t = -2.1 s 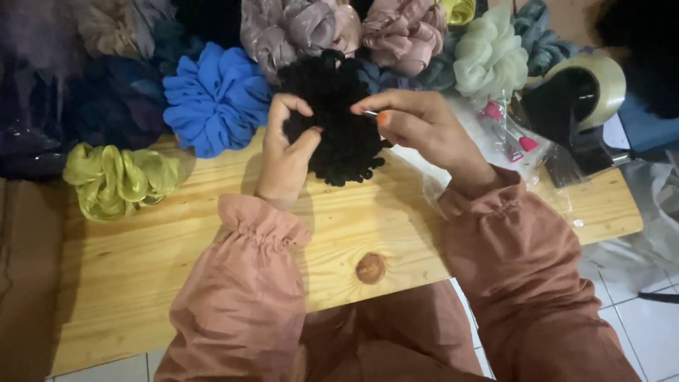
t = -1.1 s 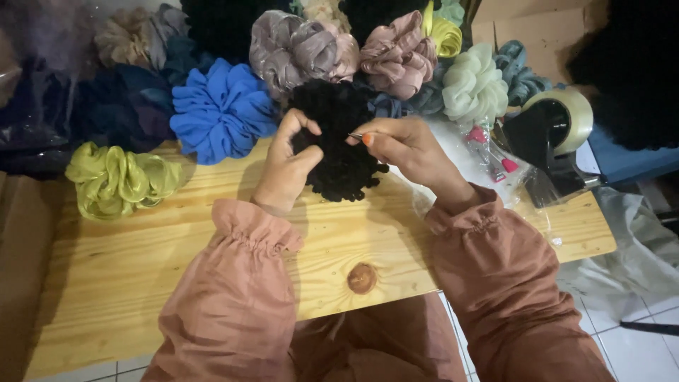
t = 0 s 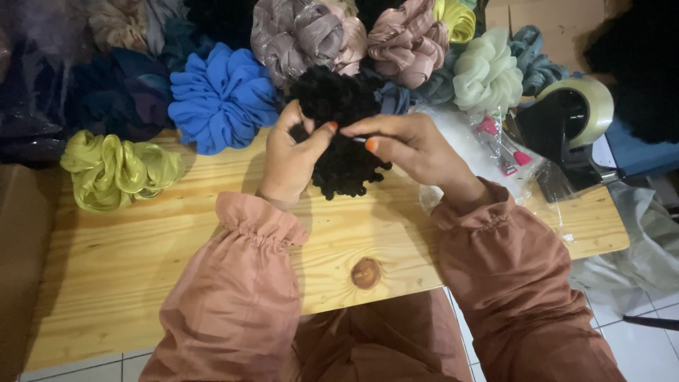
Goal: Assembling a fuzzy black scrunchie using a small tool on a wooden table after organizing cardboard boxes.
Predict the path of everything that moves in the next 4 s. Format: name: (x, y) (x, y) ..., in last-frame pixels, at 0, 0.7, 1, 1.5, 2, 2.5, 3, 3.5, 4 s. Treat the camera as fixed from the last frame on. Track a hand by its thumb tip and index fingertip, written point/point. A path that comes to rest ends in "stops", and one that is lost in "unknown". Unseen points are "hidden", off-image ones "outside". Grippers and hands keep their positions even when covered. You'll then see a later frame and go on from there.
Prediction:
small thin metal tool: (360, 139) (373, 122) (358, 141) (364, 124) (364, 131) (371, 131) (380, 117) (370, 127) (359, 134)
left hand: (333, 124)/(310, 130) (317, 126)/(301, 123) (325, 122)/(304, 126) (324, 128)/(302, 121) (345, 131)/(316, 92) (326, 137)/(312, 104) (338, 154)/(334, 133) (346, 133)/(339, 138) (352, 146)/(335, 126)
right hand: (371, 144)/(353, 132) (378, 124)/(360, 116) (371, 141)/(351, 125) (373, 122)/(357, 117) (378, 134)/(358, 117) (380, 132)/(363, 128) (388, 121)/(370, 116) (380, 128)/(361, 123) (367, 135)/(352, 134)

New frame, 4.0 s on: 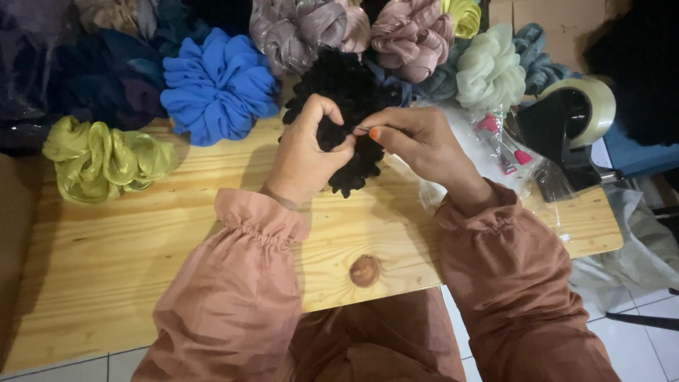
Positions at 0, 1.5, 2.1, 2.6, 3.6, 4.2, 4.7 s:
fuzzy black scrunchie: (338, 119) (354, 117) (344, 116) (344, 121) (353, 124) (350, 130) (346, 125)
small thin metal tool: (363, 128) (377, 115) (374, 128) (368, 136) (403, 92) (385, 111) (381, 117)
left hand: (354, 141)/(337, 119) (337, 140)/(350, 137) (325, 113)/(305, 124) (335, 118)/(307, 125) (335, 132)/(317, 127) (342, 125)/(318, 117) (325, 119)/(302, 100)
right hand: (371, 129)/(356, 128) (387, 116)/(370, 109) (385, 125)/(369, 120) (381, 133)/(360, 113) (411, 101)/(389, 92) (391, 115)/(369, 101) (387, 118)/(370, 110)

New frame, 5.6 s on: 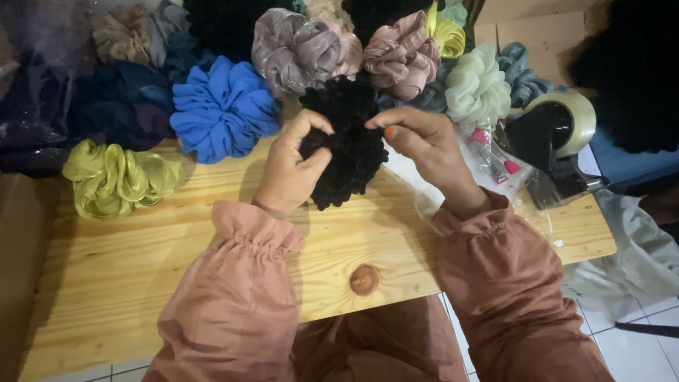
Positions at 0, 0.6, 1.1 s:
left hand: (326, 149)/(332, 127) (340, 150)/(321, 141) (327, 140)/(306, 110)

